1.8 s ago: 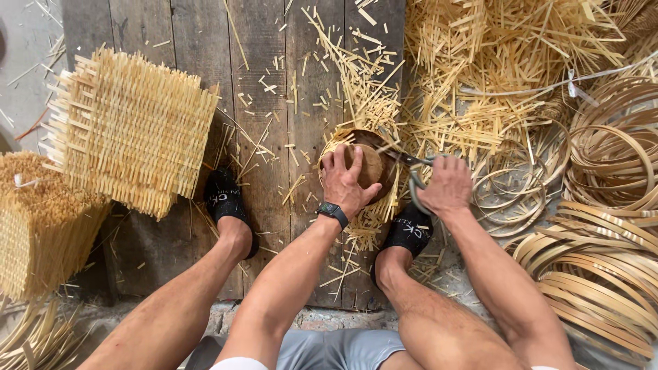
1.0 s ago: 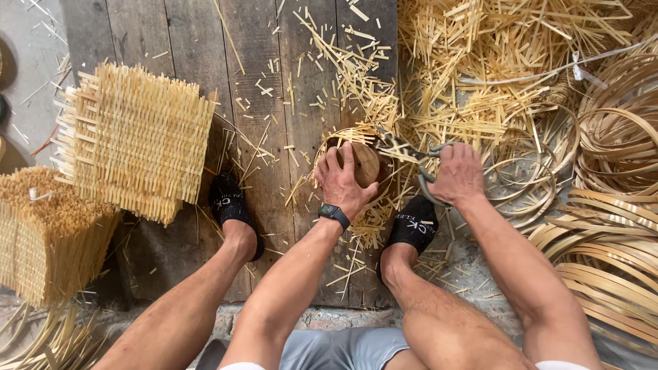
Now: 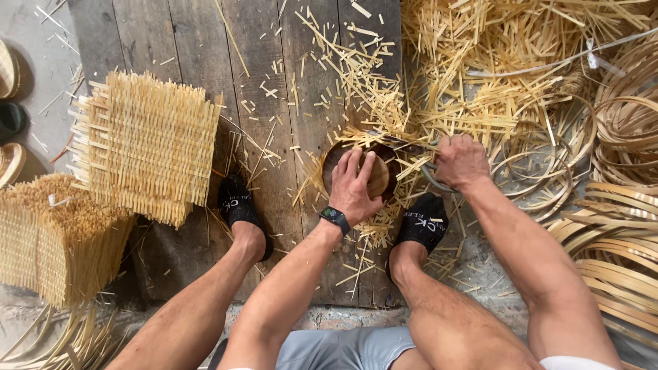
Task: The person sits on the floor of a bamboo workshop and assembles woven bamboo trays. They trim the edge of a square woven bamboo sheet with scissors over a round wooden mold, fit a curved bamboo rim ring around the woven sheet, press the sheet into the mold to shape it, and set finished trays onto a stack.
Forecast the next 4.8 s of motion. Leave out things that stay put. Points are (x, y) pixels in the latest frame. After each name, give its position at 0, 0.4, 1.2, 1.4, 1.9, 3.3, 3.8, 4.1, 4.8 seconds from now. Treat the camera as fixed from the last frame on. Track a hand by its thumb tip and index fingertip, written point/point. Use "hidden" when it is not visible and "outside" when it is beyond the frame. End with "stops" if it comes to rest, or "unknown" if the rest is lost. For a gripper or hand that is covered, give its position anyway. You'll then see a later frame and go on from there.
large scissors: (419, 147) (412, 149) (423, 153) (424, 151) (421, 148) (469, 104) (449, 112) stops
round wooden mold: (372, 174) (372, 174) (366, 169) (365, 171) (365, 170) (362, 181) (370, 184) (371, 183) (371, 163)
round woven bamboo tray: (360, 171) (361, 171) (359, 170) (360, 171) (357, 170) (364, 178) (372, 180) (373, 180) (372, 164)
left hand: (378, 198)/(369, 149) (382, 197)/(364, 147) (380, 196)/(362, 148) (372, 200)/(372, 152) (366, 207)/(371, 154) (357, 153)/(345, 136) (373, 144)/(365, 138) (365, 138)/(357, 130) (340, 179)/(347, 179)
right hand: (440, 151)/(448, 151) (432, 166)/(444, 150) (437, 160)/(447, 153) (444, 154)/(448, 156) (434, 154)/(450, 153) (468, 136)/(483, 130) (401, 173)/(403, 169) (402, 176)/(408, 171) (406, 180)/(404, 176)

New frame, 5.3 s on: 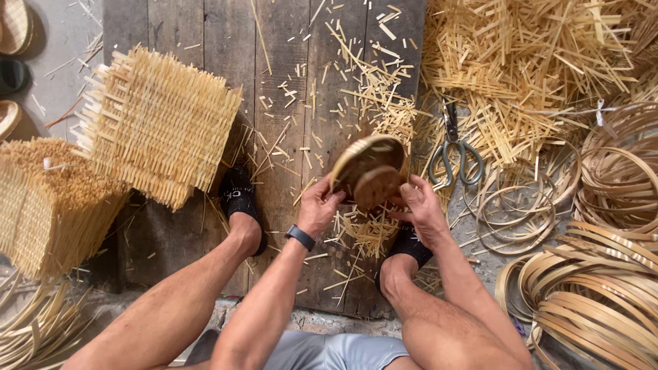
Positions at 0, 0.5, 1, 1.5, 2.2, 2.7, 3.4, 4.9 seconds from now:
round wooden mold: (374, 179) (383, 187) (430, 199) (376, 184) (351, 163) hidden hidden hidden
round woven bamboo tray: (362, 159) (371, 171) (329, 111) hidden hidden hidden hidden hidden
woven bamboo sheet: (160, 123) (160, 123) (160, 123) (160, 123) (231, 83) (352, 164) (346, 169) (346, 169)
bamboo rim ring: hidden hidden hidden hidden hidden hidden (512, 221) (415, 294)
left hand: (343, 193)/(340, 172) (359, 157)/(364, 155) (303, 126)/(313, 134) (350, 164)/(348, 158) (250, 153)/(255, 124) (328, 179)/(307, 151) (293, 165)/(261, 149) (357, 151)/(359, 212)
right hand: (400, 188)/(407, 180) (382, 203)/(394, 177) (444, 212)/(438, 192) (415, 179)/(395, 176) (405, 175)/(395, 176) (385, 176)/(391, 173) (480, 228)/(500, 227) (370, 222)/(363, 208)

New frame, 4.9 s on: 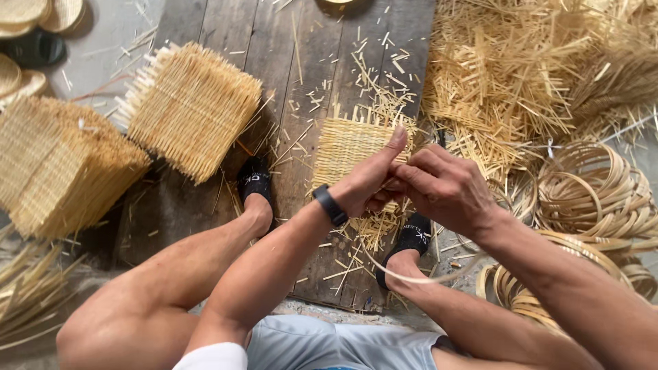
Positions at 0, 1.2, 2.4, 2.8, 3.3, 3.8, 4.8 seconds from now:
woven bamboo sheet: (355, 154) (355, 154) (355, 154) (355, 154) (362, 162) (375, 157) (389, 154)
bamboo rim ring: (432, 242) (380, 185) (355, 173) (358, 175) (354, 173) (366, 175) (377, 161)
left hand: (394, 132)/(388, 181) (344, 124)/(337, 143) (326, 162)/(321, 159) (330, 163)/(325, 159) (340, 150)/(336, 144) (364, 145)/(364, 144) (367, 164)/(358, 158)
right hand: (401, 184)/(398, 171) (443, 142)/(446, 167) (389, 170)/(391, 170) (390, 173)/(392, 171) (358, 191)/(368, 161) (342, 197)/(347, 173) (489, 188)/(495, 203)

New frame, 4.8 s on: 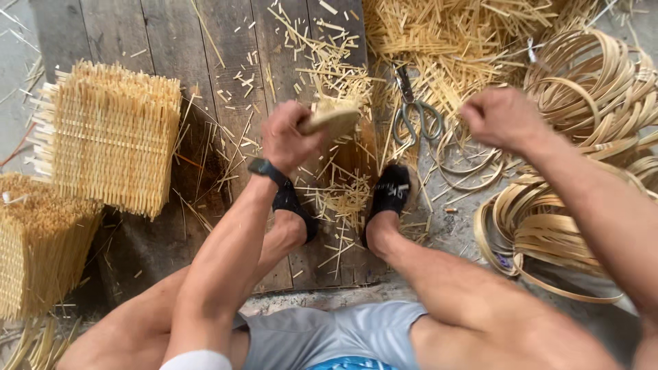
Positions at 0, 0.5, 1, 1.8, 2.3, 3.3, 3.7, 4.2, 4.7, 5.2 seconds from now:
large scissors: (410, 103) (407, 100) (419, 108) (381, 134) (383, 142) (380, 135) (376, 136) (384, 133) (371, 132) (370, 132)
round wooden mold: (331, 132) (326, 133) (337, 143) (333, 148) (336, 152) (336, 158) (330, 157) (329, 157) (334, 160) (335, 155)
woven bamboo sheet: (331, 116) (326, 130) (335, 137) (327, 146) (330, 150) (329, 150) (327, 148) (328, 149) (332, 153) (334, 151)
bamboo rim ring: (331, 121) (324, 135) (330, 144) (326, 150) (329, 154) (330, 156) (326, 155) (326, 156) (331, 159) (332, 156)
left hand: (321, 128)/(308, 125) (339, 145)/(300, 121) (339, 175)/(341, 127) (342, 171)/(331, 130) (336, 176)/(338, 133) (336, 181)/(342, 142) (327, 185)/(337, 144) (343, 178)/(324, 136) (333, 188)/(348, 146) (341, 183)/(332, 132)
right hand: (466, 111)/(477, 127) (410, 139)/(423, 115) (403, 137)/(399, 149) (395, 146)/(409, 145) (393, 164)/(415, 150) (392, 140)/(403, 142) (387, 143)/(401, 144) (390, 139)/(405, 139) (387, 145)/(402, 135) (392, 143)/(403, 139)

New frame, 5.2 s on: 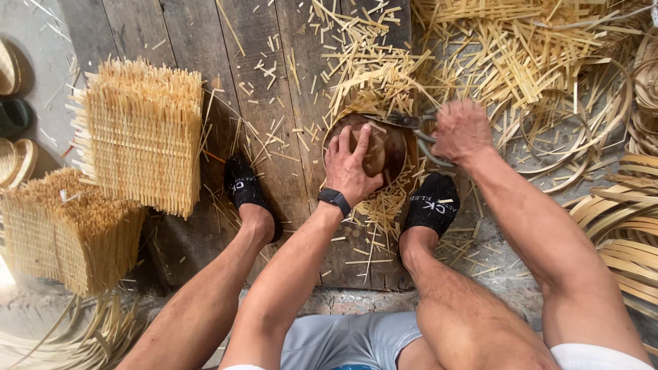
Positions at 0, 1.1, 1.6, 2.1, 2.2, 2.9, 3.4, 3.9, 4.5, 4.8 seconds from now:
large scissors: (413, 122) (464, 88) (474, 77) stops
round wooden mold: (370, 150) (365, 155) (377, 170) (371, 166) (372, 164) (367, 151) (385, 141) (430, 151) (381, 137) (352, 133)
woven bamboo sheet: (367, 150) (361, 156) (379, 166) (371, 166) (372, 164) (368, 152) (378, 121) (319, 152) hidden hidden
bamboo rim ring: (367, 151) (361, 156) (379, 166) (371, 166) (372, 164) (368, 152) (379, 122) (319, 152) hidden hidden
left hand: (377, 180)/(367, 124) (373, 170)/(357, 120) (380, 122)/(373, 117) (340, 153)/(334, 146) (341, 153)/(335, 147) (351, 165)/(351, 165) (365, 138)/(359, 117) (292, 167)/(293, 170) (354, 121)/(351, 113) (230, 124)/(203, 99)
right hand: (442, 130)/(457, 126) (449, 111)/(481, 109) (401, 149)/(406, 146) (407, 164)/(416, 166) (406, 162)/(413, 163) (400, 165)/(406, 167) (375, 153)/(398, 133) (459, 161)/(441, 132) (424, 123)/(399, 118) (384, 143)/(381, 146)

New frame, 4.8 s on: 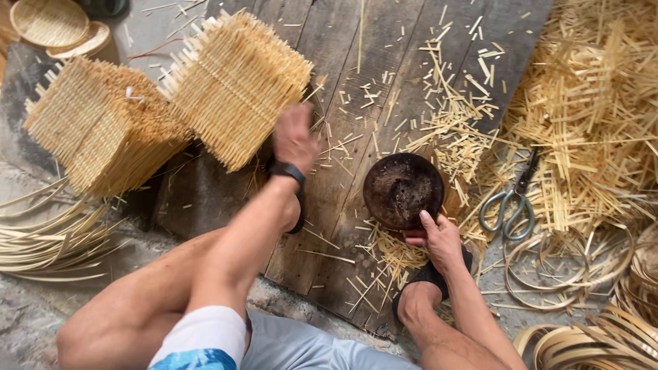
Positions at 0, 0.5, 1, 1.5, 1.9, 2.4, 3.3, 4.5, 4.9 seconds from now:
woven bamboo sheet: (239, 88) (238, 89) (224, 68) (295, 83) (406, 199) (394, 202) (419, 216) stops
woven bamboo sheet: hidden hidden (250, 113) (337, 136) stops
bamboo rim ring: hidden hidden hidden hidden hidden hidden (492, 259) (457, 262) (424, 255)
left hand: (314, 131)/(311, 103) (222, 118)/(185, 108) (197, 80)/(191, 88) (255, 100)/(237, 93) (371, 179)/(367, 175) (364, 187)/(349, 166) (467, 216)/(480, 210) (426, 175)/(441, 200) (413, 171)/(400, 186)
right hand: (424, 213)/(417, 214) (438, 223)/(429, 223) (439, 225)/(432, 225) (459, 224)/(447, 218) (435, 213)/(442, 209) (493, 234)/(509, 235) (534, 322)/(540, 290) (529, 216)/(519, 206) (512, 210)/(498, 240)

